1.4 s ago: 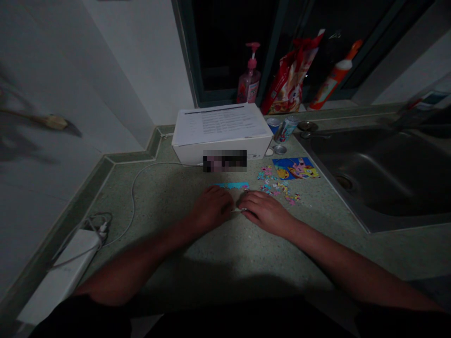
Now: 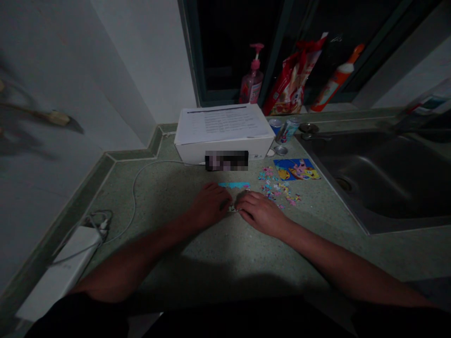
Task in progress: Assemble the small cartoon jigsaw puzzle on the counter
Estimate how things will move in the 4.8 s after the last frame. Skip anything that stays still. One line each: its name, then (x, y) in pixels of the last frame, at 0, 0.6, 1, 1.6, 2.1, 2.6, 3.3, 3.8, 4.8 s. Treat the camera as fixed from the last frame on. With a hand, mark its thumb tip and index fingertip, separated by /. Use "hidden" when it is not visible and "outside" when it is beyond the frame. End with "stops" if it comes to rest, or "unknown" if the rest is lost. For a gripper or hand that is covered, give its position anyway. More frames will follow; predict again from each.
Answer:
left hand: (227, 202)/(229, 206) (212, 185)/(217, 185) (210, 188)/(216, 186) (212, 191)/(217, 188) (212, 192)/(216, 189) (222, 214)/(225, 210) (206, 201)/(211, 190) stops
right hand: (240, 210)/(235, 213) (245, 200)/(239, 199) (251, 193)/(242, 185) (252, 194)/(242, 186) (252, 195)/(242, 187) (238, 212)/(235, 209) (253, 194)/(243, 189) stops

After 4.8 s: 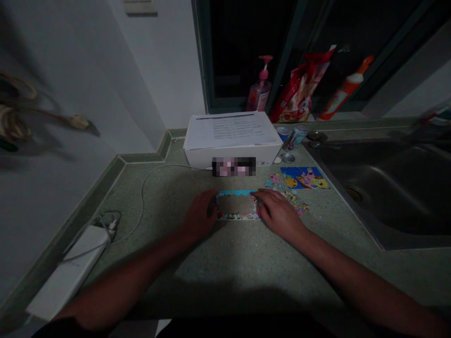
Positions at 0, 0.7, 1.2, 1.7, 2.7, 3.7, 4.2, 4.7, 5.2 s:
left hand: (212, 208)/(220, 193) (215, 208)/(220, 206) (220, 210)/(224, 210) (234, 207)/(238, 207) (232, 212)/(239, 211) (238, 213)/(245, 205) (240, 216)/(238, 213) (239, 212)/(235, 210) (237, 213)/(236, 213)
right hand: (262, 204)/(250, 196) (258, 206)/(248, 202) (260, 203)/(251, 200) (268, 183)/(268, 175) (270, 185)/(266, 186) (241, 204)/(243, 205) (241, 211)/(241, 208) stops

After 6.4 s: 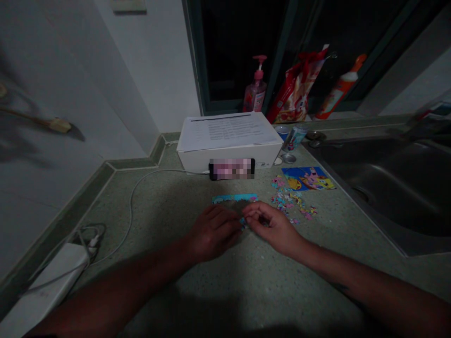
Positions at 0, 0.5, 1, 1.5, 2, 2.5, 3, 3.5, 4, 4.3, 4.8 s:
small light-blue jigsaw piece: (242, 221) (239, 218) (233, 215) (228, 212) (224, 210) (225, 208) (227, 205) (222, 203) stops
left hand: (240, 229)/(242, 230) (237, 227)/(239, 227) (220, 204)/(222, 203) (217, 205)/(218, 204) (220, 210)/(222, 212) (222, 212)/(223, 214) (214, 206)/(218, 205) (211, 203)/(221, 202) (212, 204)/(220, 203) (212, 205)/(221, 205) (213, 207)/(222, 208)
right hand: (246, 219)/(242, 215) (248, 222)/(242, 218) (246, 220)/(236, 215) (240, 212)/(232, 209) (230, 212)/(223, 206) (230, 212)/(223, 206) (233, 208)/(228, 205) (230, 207)/(225, 204) (229, 206)/(225, 203) (230, 207)/(224, 202) (227, 205)/(220, 202)

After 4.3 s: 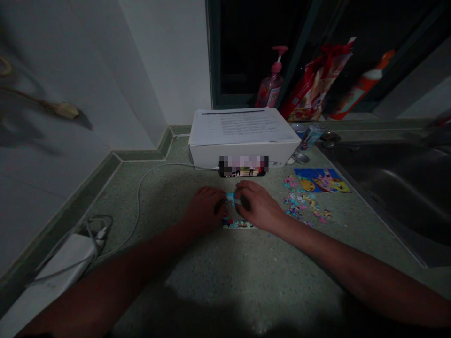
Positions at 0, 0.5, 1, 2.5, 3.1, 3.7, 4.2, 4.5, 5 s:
left hand: (222, 203)/(231, 204) (223, 205)/(232, 206) (223, 205)/(230, 206) (217, 201)/(225, 197) (217, 201)/(224, 197) (219, 201)/(229, 198) (218, 201)/(225, 197) stops
right hand: (240, 205)/(234, 201) (237, 204)/(230, 200) (240, 204)/(230, 200) (287, 202)/(271, 195) (284, 205)/(269, 201) (279, 203)/(265, 194) (308, 187)/(292, 181) (310, 190)/(297, 189) (302, 216)/(300, 215)

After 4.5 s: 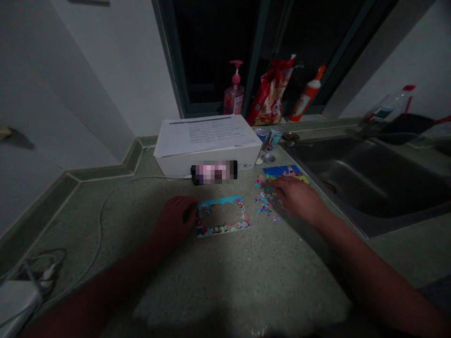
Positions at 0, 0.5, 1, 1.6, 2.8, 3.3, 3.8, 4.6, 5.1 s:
small purple and blue jigsaw piece: hidden (269, 213) (268, 213) (269, 212) (269, 209) (232, 222) (216, 219) (213, 219) (212, 218)
left hand: (193, 210)/(198, 205) (193, 210)/(199, 205) (193, 211)/(200, 205) (192, 211)/(200, 205) (192, 211)/(200, 205) (214, 231)/(218, 228) (209, 226)/(212, 228) (206, 222)/(209, 226) (208, 221)/(210, 225)
right hand: (276, 188)/(267, 188) (273, 213)/(271, 212) (272, 213)/(273, 216) (274, 213)/(277, 216) (274, 212)/(273, 212) (233, 223)/(237, 221) (214, 222)/(220, 220) (217, 222)/(213, 216) (218, 221)/(213, 216)

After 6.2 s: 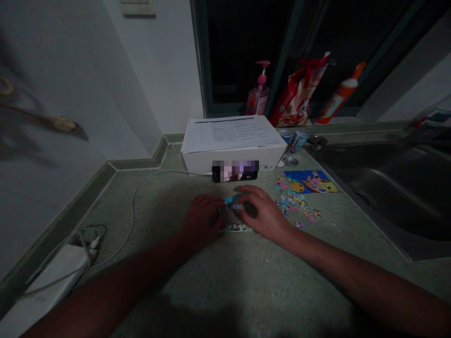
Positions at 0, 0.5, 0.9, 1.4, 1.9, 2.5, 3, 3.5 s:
left hand: (221, 211)/(226, 209) (220, 209)/(224, 205) (222, 210)/(225, 206) (222, 212)/(226, 208) (224, 216)/(233, 208) (215, 205)/(220, 196) (211, 203)/(213, 190) (212, 202)/(217, 189)
right hand: (239, 208)/(237, 205) (239, 206)/(237, 204) (238, 206)/(234, 203) (237, 207)/(233, 205) (238, 207)/(233, 206) (258, 200)/(251, 196) (284, 195)/(272, 191) (293, 193)/(279, 190)

